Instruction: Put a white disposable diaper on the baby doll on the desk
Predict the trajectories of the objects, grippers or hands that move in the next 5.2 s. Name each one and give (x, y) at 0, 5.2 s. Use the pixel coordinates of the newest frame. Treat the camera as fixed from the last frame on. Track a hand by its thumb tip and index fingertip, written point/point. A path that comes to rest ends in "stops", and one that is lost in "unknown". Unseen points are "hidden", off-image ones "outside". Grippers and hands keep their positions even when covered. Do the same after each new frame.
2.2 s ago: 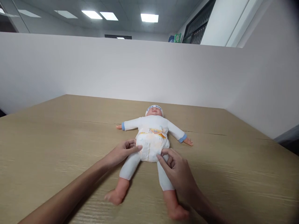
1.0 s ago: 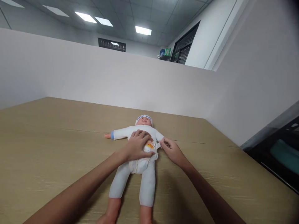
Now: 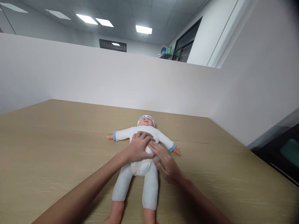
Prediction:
baby doll in white outfit: (143, 136) outside
left hand: (155, 156)/(156, 142) outside
right hand: (154, 161)/(149, 146) outside

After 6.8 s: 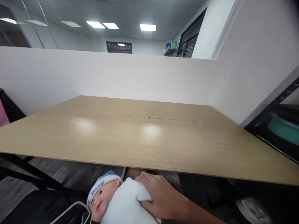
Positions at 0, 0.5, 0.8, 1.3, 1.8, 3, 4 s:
baby doll in white outfit: (127, 208) (156, 195) (162, 180) (161, 169) (156, 142) (153, 116) (152, 115)
right hand: (145, 204)/(135, 187) (183, 186)/(178, 165) (183, 164)/(181, 154) (188, 165)/(188, 158) (174, 137)/(175, 135) (172, 118)/(173, 116) (176, 117)/(176, 118)

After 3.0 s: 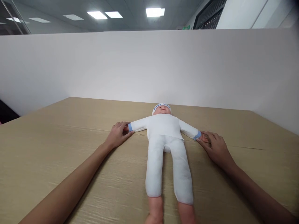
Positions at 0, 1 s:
left hand: (133, 132)/(131, 126) (124, 126)/(123, 131)
right hand: (199, 140)/(200, 133) (208, 139)/(206, 138)

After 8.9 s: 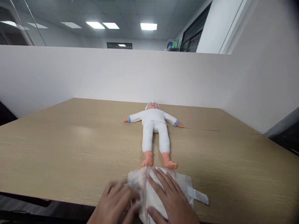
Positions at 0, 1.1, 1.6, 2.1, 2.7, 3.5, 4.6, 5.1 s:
baby doll in white outfit: (154, 119) (151, 112) (146, 104) (147, 104) (152, 116) (152, 118) (151, 124) (151, 124)
white disposable diaper: (156, 193) (153, 176) (153, 161) (153, 147) (153, 145) (153, 145) (152, 123) (151, 134)
left hand: (135, 205)/(141, 205) (168, 131)/(171, 122) (163, 108)/(164, 104) (162, 111)/(164, 105) (146, 143)/(154, 132) (136, 145)/(146, 143) (148, 110)/(147, 113) (143, 120)/(143, 121)
right hand: (150, 207)/(146, 177) (148, 185)/(144, 160) unknown

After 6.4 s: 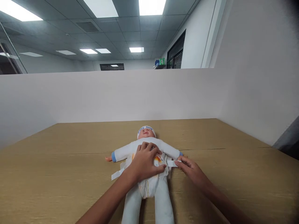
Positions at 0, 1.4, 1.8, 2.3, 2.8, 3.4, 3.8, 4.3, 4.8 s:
white disposable diaper: (149, 176) (146, 172) (142, 176) (145, 178) (147, 176) (146, 172) (148, 173) stops
left hand: (165, 168)/(162, 156) (124, 164)/(120, 165) (121, 167)/(116, 173) (135, 151)/(131, 163) (135, 153)/(135, 152) (137, 198)/(139, 204) (148, 195)/(137, 195) (144, 195)/(141, 197) (145, 194)/(141, 200)
right hand: (174, 160)/(180, 168) (161, 174)/(154, 157) (133, 162)/(135, 160) (133, 162)/(139, 161) (139, 154)/(141, 158) (146, 213)/(143, 209) (155, 193)/(159, 200) (156, 207)/(152, 196) (155, 203)/(153, 197)

